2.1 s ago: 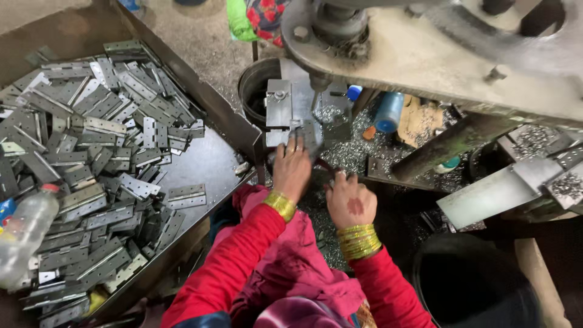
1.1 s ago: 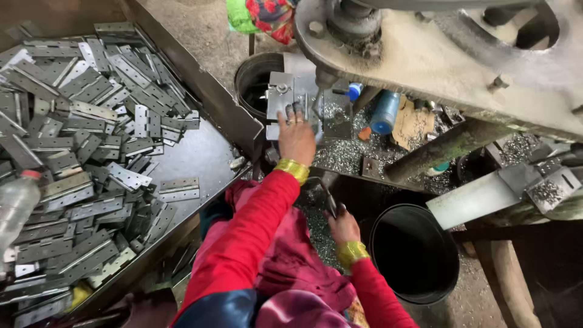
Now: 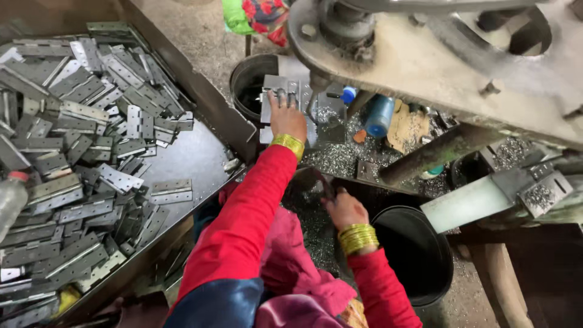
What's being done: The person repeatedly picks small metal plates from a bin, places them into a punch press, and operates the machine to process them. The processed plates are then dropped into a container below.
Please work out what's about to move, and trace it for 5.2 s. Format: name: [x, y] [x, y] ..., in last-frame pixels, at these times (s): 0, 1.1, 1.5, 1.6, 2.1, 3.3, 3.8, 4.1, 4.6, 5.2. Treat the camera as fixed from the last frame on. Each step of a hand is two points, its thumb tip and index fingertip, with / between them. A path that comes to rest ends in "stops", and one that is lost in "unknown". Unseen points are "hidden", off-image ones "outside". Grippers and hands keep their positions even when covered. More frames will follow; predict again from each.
curved metal lever handle: [324, 183] [321, 167] [315, 166] [315, 165] [315, 170] [320, 196] [322, 195] [322, 199] [322, 197] [321, 191]
steel hinge plate: [170, 191] [170, 191] [170, 191] [171, 184] [194, 182] [299, 123] [299, 115] [300, 104] [298, 93] [300, 97]
left hand: [299, 120]/[294, 116] [243, 192]/[240, 169] [177, 191]/[169, 173] [180, 189]/[167, 170] [204, 179]/[199, 174] [300, 141]/[295, 134] [299, 134]/[296, 126] [303, 127]/[298, 120] [303, 119]/[299, 115] [298, 122]/[294, 113]
right hand: [324, 205]/[336, 203] [331, 183]/[341, 178] [333, 182]/[345, 176] [331, 183]/[342, 179] [327, 184]/[335, 183] [321, 218]/[332, 213] [323, 212]/[335, 205] stops

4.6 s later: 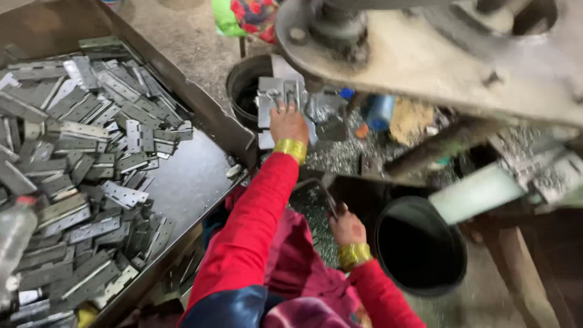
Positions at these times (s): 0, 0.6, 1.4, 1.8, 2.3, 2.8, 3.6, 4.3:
curved metal lever handle: [328, 197] [327, 191] [327, 185] [325, 179] [328, 189] [329, 190] [329, 186] [327, 184]
steel hinge plate: [294, 95] [296, 100] [308, 138] [301, 125] [299, 131] [300, 123] [296, 104] [290, 87]
left hand: [302, 120]/[298, 115] [298, 123]/[293, 114] [313, 147]/[308, 141] [310, 144]/[304, 146] [302, 149]/[298, 151] [308, 139]/[301, 140] [299, 124]/[295, 121] [293, 105]/[290, 94]
right hand: [330, 215]/[341, 208] [330, 211]/[340, 206] [331, 200]/[342, 187] [329, 200]/[341, 187] [331, 212]/[343, 209] [331, 210]/[341, 208] [333, 209]/[342, 206] [328, 197]/[341, 190]

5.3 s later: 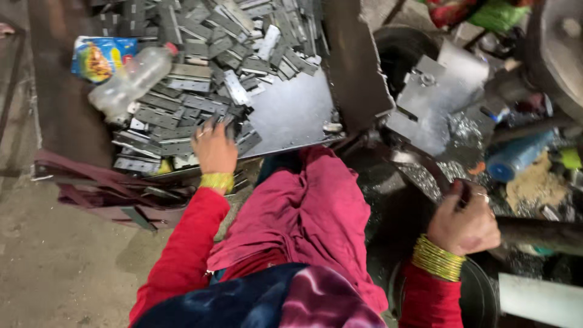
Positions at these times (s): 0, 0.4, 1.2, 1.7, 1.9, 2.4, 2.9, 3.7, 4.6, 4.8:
curved metal lever handle: [432, 169] [432, 163] [433, 162] [421, 157] [417, 156] [418, 169] [433, 184] [433, 184] [398, 205] [408, 194]
steel hinge plate: hidden hidden [295, 109] [286, 124] [283, 127] [290, 126] [367, 203] [410, 176] [429, 124] [434, 112]
left hand: [233, 137]/[228, 124] [281, 56]/[271, 32] [292, 112]/[294, 96] [281, 115]/[282, 115] [278, 121]/[278, 119] [294, 123]/[295, 119] [352, 205]/[354, 193] [395, 171]/[395, 146] [417, 146]/[410, 144] [421, 141]/[416, 138]
right hand: [457, 185]/[464, 190] [454, 172]/[461, 174] [457, 174]/[462, 178] unknown

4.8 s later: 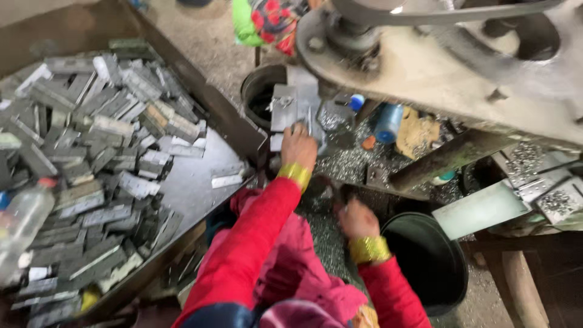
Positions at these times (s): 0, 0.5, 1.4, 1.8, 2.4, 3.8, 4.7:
steel hinge plate: [307, 120] [306, 111] [310, 117] [321, 153] [316, 137] [307, 118] [310, 108]
left hand: [312, 146]/[308, 145] [309, 132]/[306, 128] [309, 145]/[305, 133] [323, 164]/[328, 154] [327, 151]/[322, 140] [312, 136]/[305, 131] [317, 134]/[311, 127]
right hand: [334, 210]/[343, 209] [336, 213]/[347, 209] [338, 206]/[350, 199] [335, 201]/[345, 194] [334, 201]/[345, 192] [336, 218]/[348, 220] [340, 210]/[351, 207]

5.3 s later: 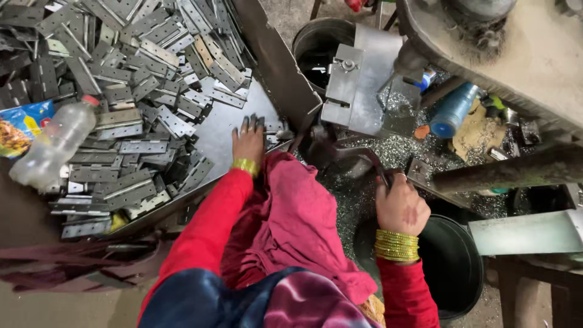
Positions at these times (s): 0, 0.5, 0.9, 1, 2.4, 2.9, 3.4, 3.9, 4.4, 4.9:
curved metal lever handle: [369, 157] [368, 160] [369, 166] [369, 166] [366, 181] [367, 175] [372, 172] [386, 177] [375, 173] [370, 171]
steel hinge plate: [264, 133] [244, 134] [280, 147] [327, 147] [362, 90] [366, 81] [366, 103] [390, 126] [375, 123] [364, 111]
left hand: [268, 136]/[265, 116] [247, 141]/[242, 125] [274, 139]/[272, 133] [318, 140]/[318, 122] [361, 115]/[355, 112] [363, 102]/[361, 90] [355, 128]/[355, 115] [392, 135]/[397, 126] [369, 144]/[377, 124] [361, 127]/[353, 119]
right hand: [380, 180]/[396, 184] [373, 181]/[387, 183] [370, 188]/[385, 185] [370, 186]/[384, 185] [364, 202]/[374, 202] [366, 199]/[375, 203] [381, 188]/[399, 181] [384, 183]/[391, 180] [383, 181]/[391, 180] [370, 190]/[381, 188]

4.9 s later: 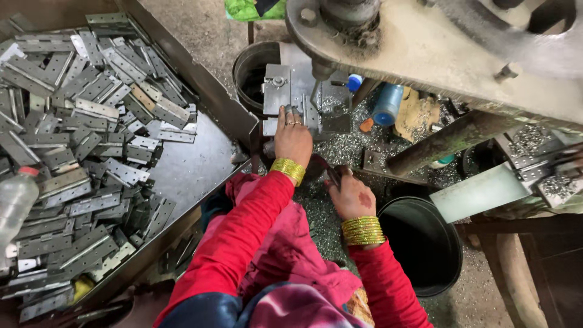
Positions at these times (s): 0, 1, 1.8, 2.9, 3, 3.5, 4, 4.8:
curved metal lever handle: [326, 168] [327, 176] [329, 173] [329, 184] [328, 184] [328, 186] [329, 183] [323, 164]
steel hinge plate: [305, 115] [305, 106] [301, 95] [302, 97] [302, 97] [300, 97] [301, 95] [284, 85]
left hand: [306, 130]/[298, 124] [310, 124]/[301, 119] [305, 111]/[297, 106] [304, 121]/[296, 111] [304, 123]/[297, 113] [305, 123]/[298, 108] [303, 118]/[296, 106] [295, 114]/[287, 89]
right hand: [330, 185]/[341, 181] [333, 198]/[346, 198] [333, 193]/[344, 191] [331, 210]/[342, 203] [332, 204]/[342, 202] [335, 204]/[336, 211] [336, 201]/[341, 198] [330, 187]/[341, 176]

